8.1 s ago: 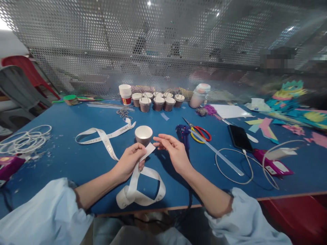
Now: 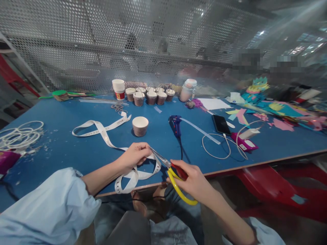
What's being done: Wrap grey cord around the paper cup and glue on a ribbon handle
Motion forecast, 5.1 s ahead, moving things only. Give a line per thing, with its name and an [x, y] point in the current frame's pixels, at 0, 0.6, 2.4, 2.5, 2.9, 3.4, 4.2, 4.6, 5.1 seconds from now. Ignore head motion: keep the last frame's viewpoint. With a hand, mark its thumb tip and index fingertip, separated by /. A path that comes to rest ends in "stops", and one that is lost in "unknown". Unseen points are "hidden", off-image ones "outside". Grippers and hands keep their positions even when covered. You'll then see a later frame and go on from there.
white printed ribbon: [110, 144] [110, 145] [109, 143] [109, 143] [109, 144] [110, 144] [114, 146] [115, 148] [116, 151]
red and yellow scissors: [173, 170] [196, 141] stops
left hand: [152, 152]/[147, 154] [152, 144]/[149, 146] [145, 135]/[142, 138] [145, 135]/[143, 137] [148, 140]/[148, 135] [151, 142]/[153, 142] [129, 120]/[126, 127] [131, 125]/[130, 126] [135, 130]/[136, 130]
right hand: [168, 178]/[168, 163] [197, 144]/[198, 137] unknown

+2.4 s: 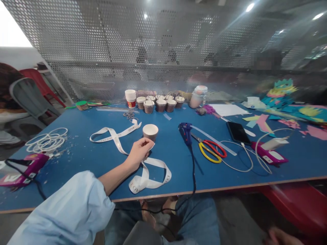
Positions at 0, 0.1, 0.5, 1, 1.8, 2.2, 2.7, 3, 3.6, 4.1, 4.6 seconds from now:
white printed ribbon: [121, 150] [121, 150] [121, 151] [122, 150] [125, 153] [126, 155] [127, 157] [125, 151] [121, 144] [119, 144] [122, 149]
left hand: [155, 143]/[152, 146] [155, 143]/[153, 145] [158, 148]/[157, 142] [160, 150]/[163, 150] [140, 128]/[137, 134] [142, 132]/[141, 134] [145, 138]/[146, 137] [131, 125]/[131, 125] [118, 126]/[118, 125] [116, 124]/[114, 124] [130, 127]/[130, 127]

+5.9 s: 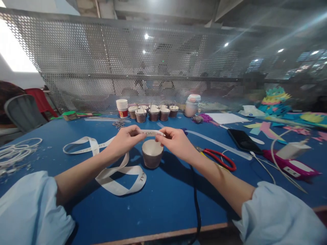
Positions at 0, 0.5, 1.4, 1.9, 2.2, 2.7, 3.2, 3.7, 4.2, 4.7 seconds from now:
white printed ribbon: [117, 169] [113, 171] [101, 164] [101, 163] [98, 162] [101, 164] [101, 164] [123, 170] [120, 169] [117, 170]
left hand: [147, 135]/[141, 139] [151, 139]/[143, 141] [147, 144]/[142, 146] [154, 151]/[154, 152] [148, 140]/[144, 144] [153, 147]/[152, 149] [148, 143]/[146, 150] [134, 137]/[128, 151] unknown
right hand: [156, 138]/[156, 140] [156, 141]/[156, 143] [157, 139]/[155, 138] [156, 149]/[153, 150] [162, 141]/[160, 139] [155, 147]/[153, 150] [155, 148]/[153, 148] [159, 145]/[159, 153] [161, 143]/[161, 150] [157, 146]/[158, 153]

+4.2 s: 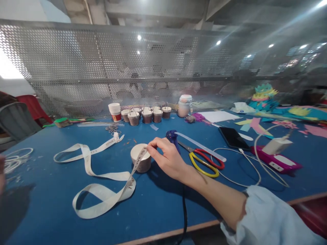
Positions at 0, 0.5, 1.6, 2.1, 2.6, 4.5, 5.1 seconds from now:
white printed ribbon: [107, 176] [104, 177] [110, 182] [106, 182] [73, 185] [75, 206] [79, 200]
right hand: [148, 147]/[149, 154] [145, 150]/[146, 157] [145, 159]/[148, 165] [200, 180]/[204, 188] [228, 220]/[220, 219] unknown

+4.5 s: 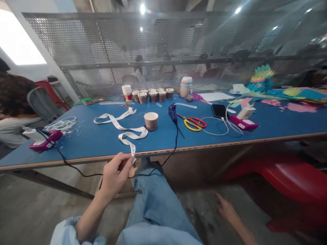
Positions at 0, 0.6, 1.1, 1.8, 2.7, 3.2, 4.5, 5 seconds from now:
white printed ribbon: [125, 129] [126, 128] [128, 127] [130, 126] [130, 127] [130, 127] [121, 120] [134, 122]
left hand: [131, 159]/[133, 160] [155, 164]/[158, 167] [152, 160]/[154, 161] [151, 163]/[155, 162] [146, 158]/[146, 161] [151, 160]/[153, 160] [152, 105]/[151, 109] [151, 104]/[151, 108]

